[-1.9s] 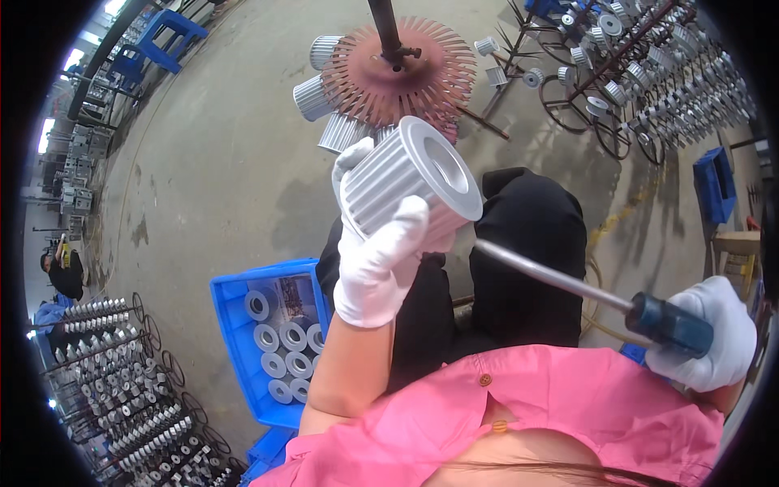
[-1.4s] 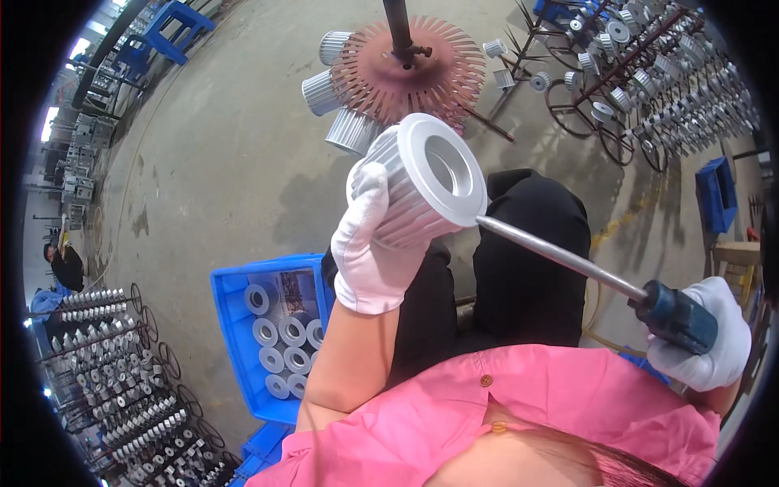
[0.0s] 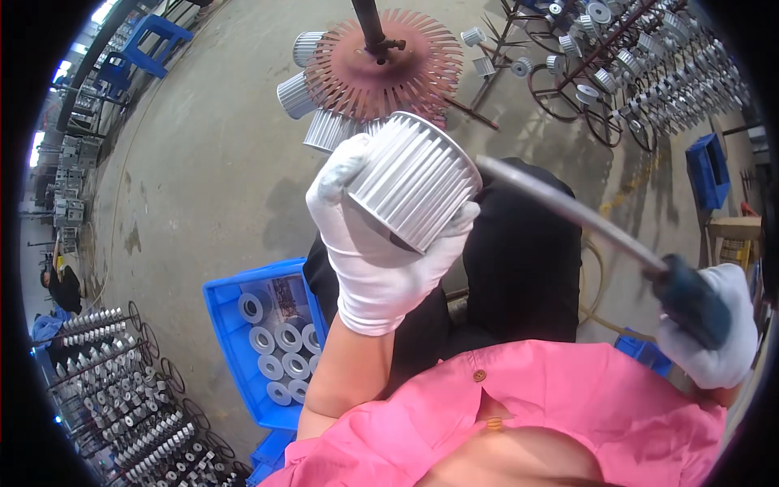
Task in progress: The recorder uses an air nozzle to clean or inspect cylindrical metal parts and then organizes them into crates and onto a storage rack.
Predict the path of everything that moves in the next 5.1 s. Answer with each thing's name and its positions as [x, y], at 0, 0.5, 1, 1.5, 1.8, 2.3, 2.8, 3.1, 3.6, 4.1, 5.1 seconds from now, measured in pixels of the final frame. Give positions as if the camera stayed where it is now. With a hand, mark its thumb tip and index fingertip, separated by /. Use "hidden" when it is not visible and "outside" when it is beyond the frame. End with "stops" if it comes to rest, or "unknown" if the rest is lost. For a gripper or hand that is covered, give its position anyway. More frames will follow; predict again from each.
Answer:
ribbed silver metal pulley: [414, 181] [420, 186] [428, 188] [438, 185] [442, 187] [441, 192] [449, 196] [454, 200] [467, 202] [383, 191] [381, 193]
blue air gun with long metal nozzle: [677, 285] [648, 308] [652, 315] [681, 253] [649, 270] [669, 260] [662, 266] [658, 292] [668, 257] [663, 274] [658, 230]
left hand: [469, 219]/[355, 157] [461, 214]/[377, 174] [466, 225]/[378, 160] [456, 213]/[389, 157] [473, 217]/[417, 159] [445, 213]/[424, 177] [438, 236]/[429, 182] [433, 231]/[435, 166] [439, 234]/[447, 163] [394, 230]/[335, 143] [306, 200]/[357, 140]
right hand: [656, 345]/[661, 317] [667, 348]/[670, 332] [659, 350]/[668, 337] [669, 320]/[673, 301] [676, 329]/[682, 319] [676, 319]/[672, 305] [667, 332]/[669, 315] [665, 329]/[666, 315] [670, 325]/[683, 305] [657, 319]/[665, 304] [637, 304]/[645, 295]

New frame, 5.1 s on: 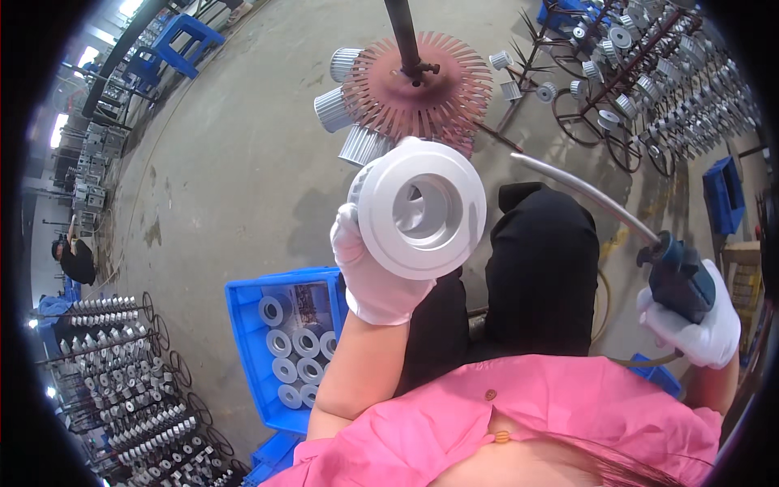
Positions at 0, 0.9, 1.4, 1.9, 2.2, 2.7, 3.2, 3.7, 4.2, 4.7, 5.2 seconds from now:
ribbed silver metal pulley: [420, 209] [435, 255] [402, 259] [417, 237] [437, 231] [458, 232] [463, 227] [466, 221] [466, 223] [472, 228] [465, 219]
blue air gun with long metal nozzle: [668, 256] [696, 276] [672, 323] [686, 268] [660, 272] [650, 278] [681, 261] [664, 329] [667, 291] [659, 265] [655, 329]
left hand: [351, 209]/[400, 158] [375, 300]/[427, 157] [311, 262]/[455, 172] [350, 244]/[454, 176] [397, 236]/[454, 188] [435, 231]/[454, 177] [446, 238]/[456, 173] [502, 248]/[405, 159] [495, 248]/[415, 167] [496, 237]/[386, 158] [500, 242]/[404, 165]
right hand: [646, 324]/[654, 316] [680, 322]/[689, 308] [664, 371]/[673, 353] [681, 318]/[675, 295] [670, 325]/[674, 318] [657, 331]/[671, 332] [676, 344]/[689, 326] [685, 367]/[697, 347] [655, 347]/[668, 329] [658, 349]/[670, 346] [672, 362]/[679, 338]

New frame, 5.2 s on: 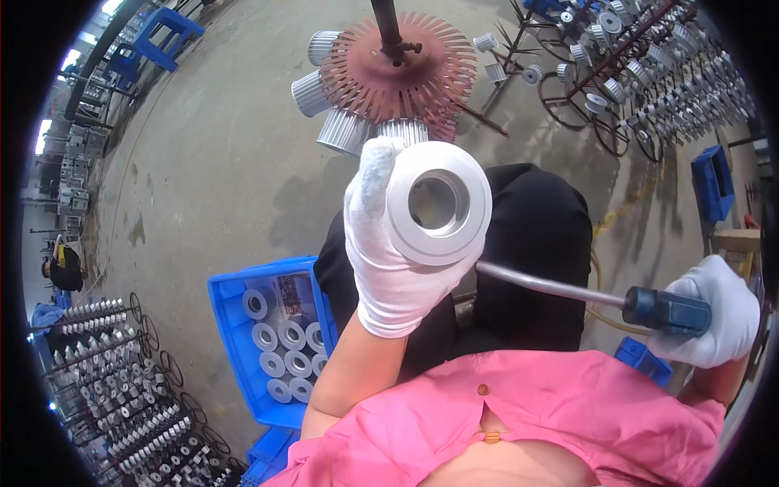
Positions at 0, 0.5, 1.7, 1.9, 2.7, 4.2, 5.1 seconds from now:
ribbed silver metal pulley: [437, 203] [418, 203] [332, 179] [340, 185] [341, 186] [372, 208] [428, 229]
blue air gun with long metal nozzle: [644, 307] [653, 235] [516, 304] [519, 314] [516, 333] [636, 296] [624, 309]
left hand: [475, 225]/[369, 151] [462, 218]/[352, 154] [259, 180]/[334, 135] [260, 188]/[360, 138] [268, 190]/[334, 139] [437, 216]/[302, 174] [458, 226]/[443, 207]
right hand: [664, 339]/[670, 314] [649, 288]/[669, 291] [515, 351]/[534, 332] [516, 367]/[533, 345] [516, 376]/[537, 357] [601, 361]/[615, 340] [626, 382]/[645, 354]

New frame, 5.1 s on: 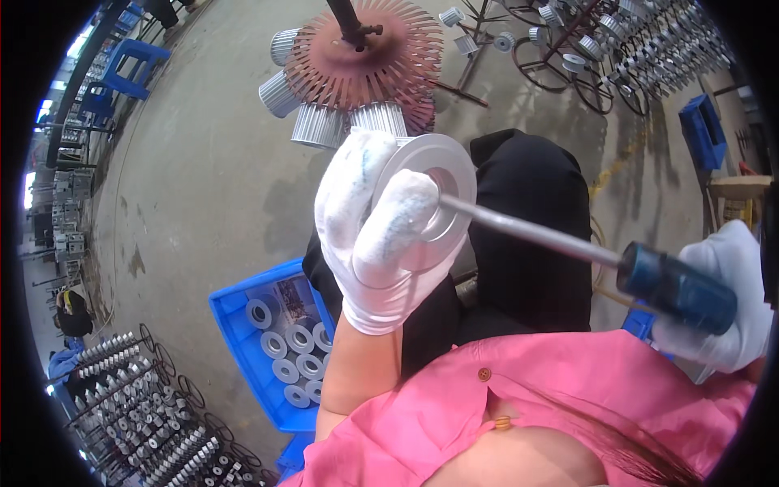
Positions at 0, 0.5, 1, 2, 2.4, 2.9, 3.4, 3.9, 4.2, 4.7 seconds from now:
ribbed silver metal pulley: [420, 201] [343, 165] [305, 216] [305, 298] [325, 305] [319, 306] [334, 318] [320, 328] [301, 341] [289, 334]
blue air gun with long metal nozzle: [645, 273] [682, 220] [643, 228] [535, 248] [567, 287] [587, 289] [599, 286] [587, 273] [584, 293] [548, 326]
left hand: [454, 196]/[432, 173] [305, 169]/[277, 140] [256, 228]/[281, 167] [331, 294]/[270, 284] [381, 308]/[299, 308] [335, 321]/[282, 279] [285, 341]/[330, 264] [264, 343]/[336, 264] [257, 361]/[311, 277] [264, 321]/[290, 286]
right hand: [654, 356]/[670, 322] [661, 294]/[666, 269] [663, 250]/[643, 261] [549, 329]/[568, 309] [570, 351]/[588, 326] [584, 356]/[587, 326] [588, 352]/[581, 321] [581, 338]/[575, 307] [565, 368]/[573, 324] [539, 392]/[556, 361]

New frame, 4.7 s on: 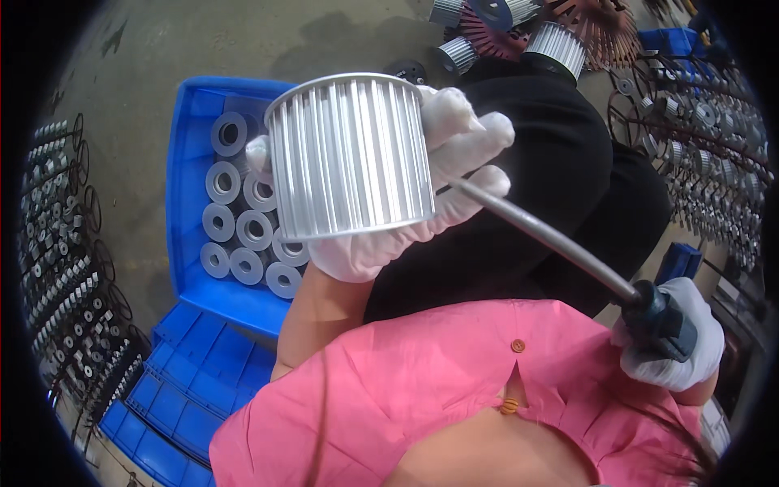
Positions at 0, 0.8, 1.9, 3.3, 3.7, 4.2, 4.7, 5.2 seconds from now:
ribbed silver metal pulley: [349, 157] [343, 181] [491, 156] [593, 157] [616, 163] [628, 149] [566, 61] [478, 74]
blue air gun with long metal nozzle: [649, 310] [644, 334] [674, 291] [689, 280] [689, 285] [687, 319] [719, 345] [656, 314]
left hand: [305, 114]/[433, 85] [254, 170]/[420, 78] [503, 230]/[456, 91] [582, 202]/[604, 96] [593, 214]/[636, 98] [624, 201]/[637, 64] [548, 38]/[540, 11] [379, 51]/[504, 16]
right hand: [621, 367]/[633, 344] [615, 381]/[629, 350] [648, 336]/[652, 318] [675, 330]/[678, 332] [681, 331]/[683, 326] [685, 374]/[694, 371] [691, 394]/[686, 381] [647, 362]/[662, 353]

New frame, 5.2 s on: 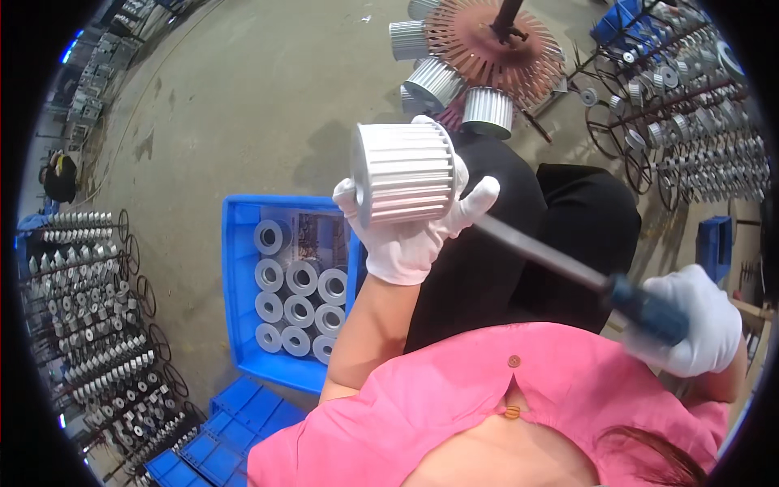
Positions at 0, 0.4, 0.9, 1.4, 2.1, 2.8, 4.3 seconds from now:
ribbed silver metal pulley: [404, 172] [363, 202] [356, 198] [320, 248] [319, 234] [316, 243] hidden
blue air gun with long metal nozzle: [624, 296] [610, 284] [586, 253] [569, 180] [566, 163] [560, 160] hidden
left hand: [343, 178]/[409, 124] [328, 189]/[368, 139] [345, 226]/[313, 158] [282, 260]/[311, 215] [315, 229]/[307, 215] [309, 243]/[306, 230] [478, 114]/[462, 111]
right hand: [627, 342]/[648, 330] [607, 335]/[631, 325] [579, 326]/[601, 312] [557, 257]/[541, 245] [566, 225]/[536, 210] [557, 224]/[530, 210] [564, 200]/[561, 207]

